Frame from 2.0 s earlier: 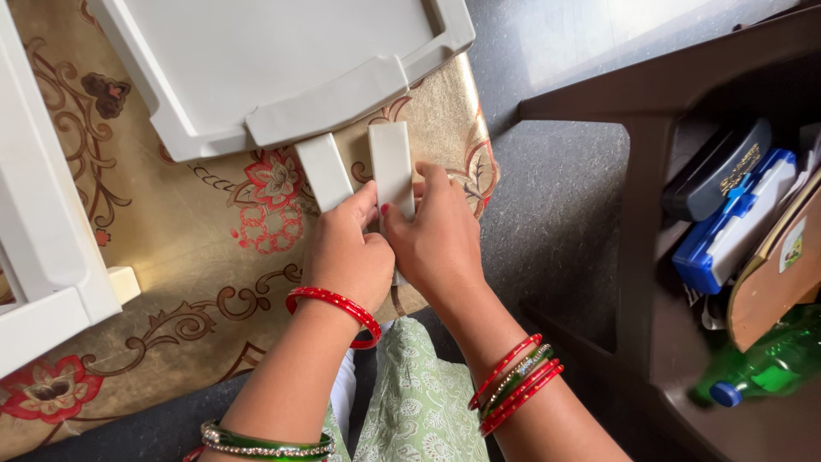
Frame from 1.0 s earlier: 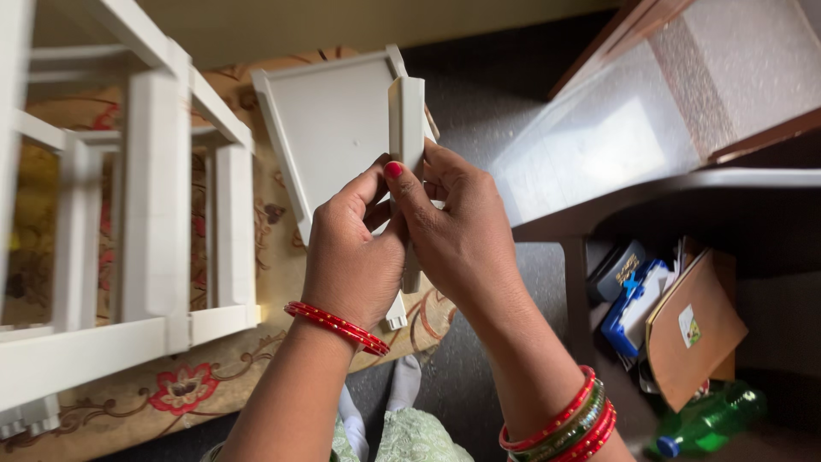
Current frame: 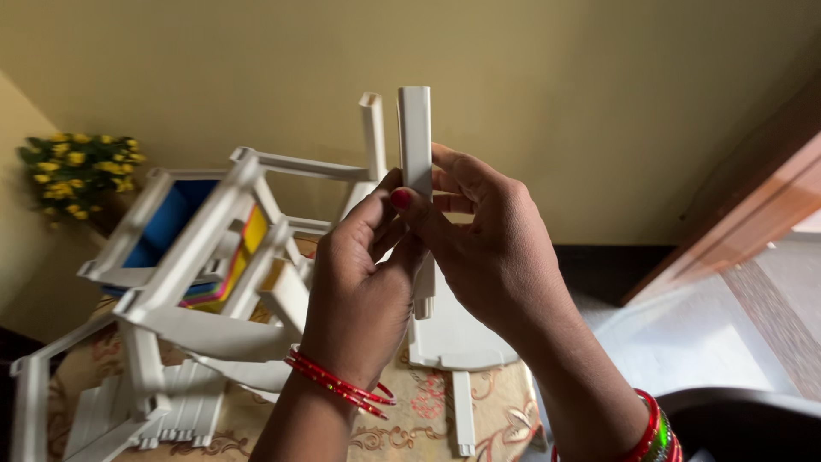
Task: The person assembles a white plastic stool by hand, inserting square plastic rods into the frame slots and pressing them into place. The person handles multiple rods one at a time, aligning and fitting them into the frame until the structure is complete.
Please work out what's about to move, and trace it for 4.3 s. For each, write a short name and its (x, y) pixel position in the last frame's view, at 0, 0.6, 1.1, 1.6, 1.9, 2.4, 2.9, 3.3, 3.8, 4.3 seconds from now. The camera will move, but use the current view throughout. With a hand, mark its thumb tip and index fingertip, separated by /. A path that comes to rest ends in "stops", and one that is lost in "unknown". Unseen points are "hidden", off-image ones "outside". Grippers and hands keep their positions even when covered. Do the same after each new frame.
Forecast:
white square plastic rod: (418, 195) (76, 196) (58, 172) (121, 139) (167, 143) (220, 142) (229, 145) (217, 143) stops
left hand: (429, 220)/(434, 194) (67, 241)/(63, 165) (53, 222)/(62, 167) (128, 178)/(127, 146) (164, 183)/(161, 151) (250, 202)/(238, 175) (276, 205)/(265, 185) (277, 194)/(265, 180) (282, 196)/(264, 184) (281, 196)/(245, 175)
right hand: (400, 202)/(410, 159) (12, 222)/(51, 113) (10, 185)/(75, 86) (96, 145)/(113, 74) (148, 141)/(181, 93) (237, 152)/(258, 117) (251, 157)/(265, 127) (237, 158)/(249, 126) (236, 164)/(240, 127) (234, 163)/(239, 127)

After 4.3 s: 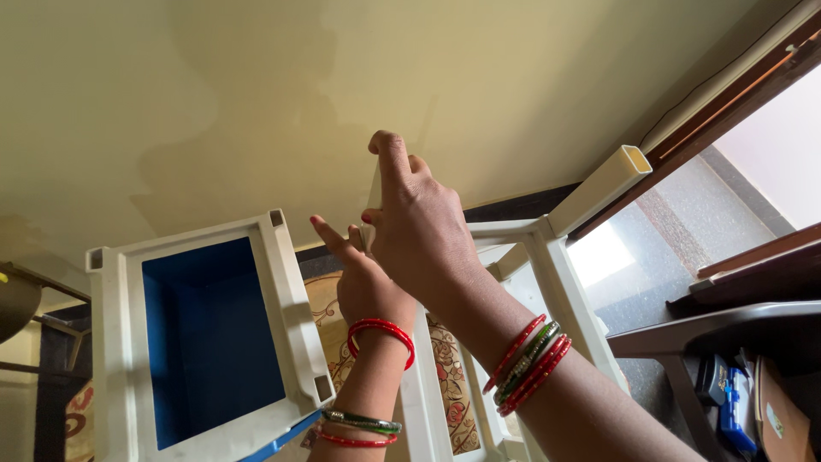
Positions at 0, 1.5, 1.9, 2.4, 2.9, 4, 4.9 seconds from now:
white square plastic rod: (375, 195) (373, 159) stops
left hand: (415, 246)/(333, 217) (522, 320)/(491, 228) outside/(757, 389) outside outside (763, 399)/(729, 361) (624, 400)/(591, 374)
right hand: (375, 220)/(380, 147) (584, 319)/(571, 239) outside outside outside (806, 405)/(805, 378) (648, 398)/(638, 382)

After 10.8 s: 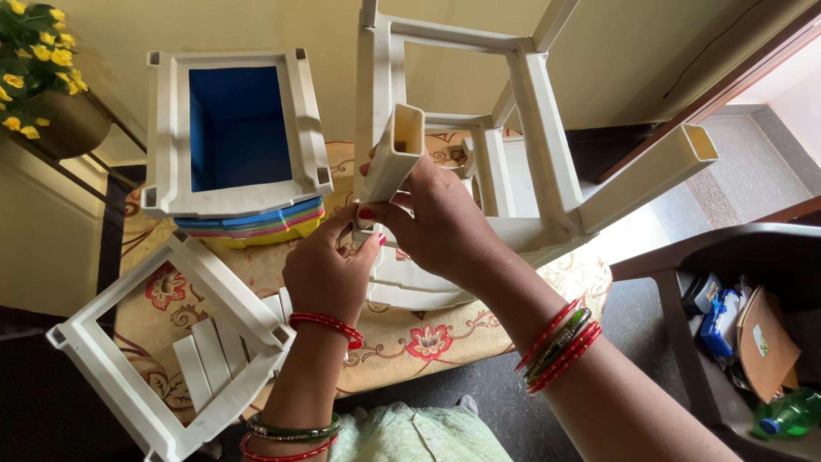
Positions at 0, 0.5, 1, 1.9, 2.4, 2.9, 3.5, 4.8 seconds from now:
white square plastic rod: (387, 173) (358, 186) (357, 188) (258, 344) stops
left hand: (378, 239)/(357, 207) (377, 245)/(360, 211) (376, 245)/(360, 214) (407, 266)/(370, 236) (389, 337)/(369, 299) outside/(218, 422) outside/(30, 458) (161, 346)/(141, 326)
right hand: (365, 210)/(368, 176) (359, 224)/(359, 158) (361, 225)/(364, 161) (435, 273)/(424, 231) (431, 350)/(389, 317) outside/(239, 438) outside (162, 347)/(155, 316)

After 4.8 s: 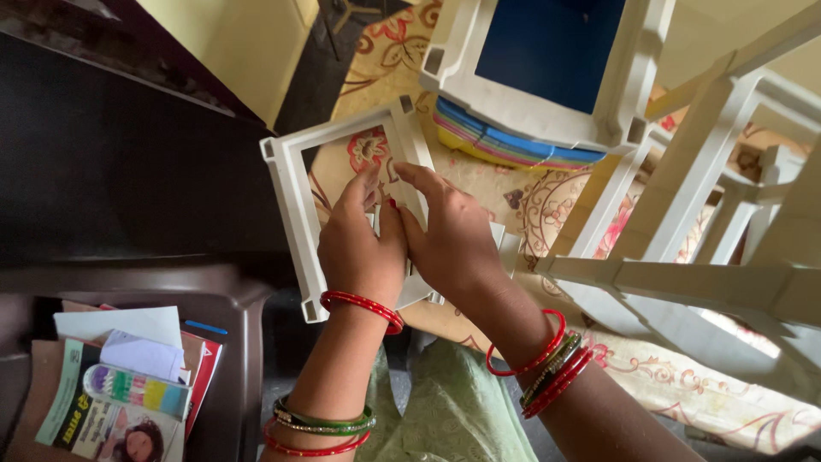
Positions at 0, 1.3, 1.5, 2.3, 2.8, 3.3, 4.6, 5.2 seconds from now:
white rectangular plastic frame: (359, 208) (339, 201) (340, 200) (309, 153) (263, 77) hidden hidden hidden
left hand: (388, 203)/(372, 166) (399, 208)/(394, 204) (405, 207)/(400, 206) (417, 172)/(412, 154) (548, 61)/(524, 50) unknown
right hand: (399, 208)/(402, 164) (405, 208)/(411, 182) (411, 210)/(409, 181) (425, 190)/(440, 136) (550, 184)/(579, 123) unknown

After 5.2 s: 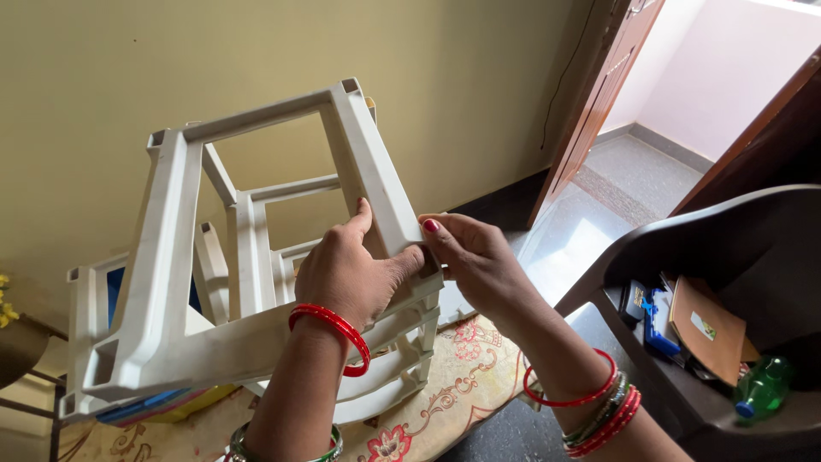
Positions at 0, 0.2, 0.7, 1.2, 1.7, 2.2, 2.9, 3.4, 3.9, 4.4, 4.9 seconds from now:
white rectangular plastic frame: (263, 225) (261, 222) (271, 207) (292, 208) (297, 207) (304, 204) (332, 203) (328, 192) (297, 208) (276, 226) (263, 229)
left hand: (424, 258)/(359, 202) (419, 244)/(354, 195) (427, 222)/(359, 174) (427, 231)/(368, 187) (431, 235)/(370, 191) (439, 242)/(377, 195) (451, 240)/(393, 199) (394, 251)/(320, 239) (249, 327)/(190, 300) (194, 338)/(145, 315) (213, 339)/(180, 327)
right hand: (426, 220)/(403, 222) (437, 210)/(419, 205) (437, 211)/(419, 199) (428, 277)/(417, 212) (431, 278)/(428, 221) (438, 279)/(419, 210) (445, 283)/(439, 215) (410, 290)/(387, 224) (313, 349)/(287, 277) (222, 354)/(135, 310) (203, 359)/(109, 325)

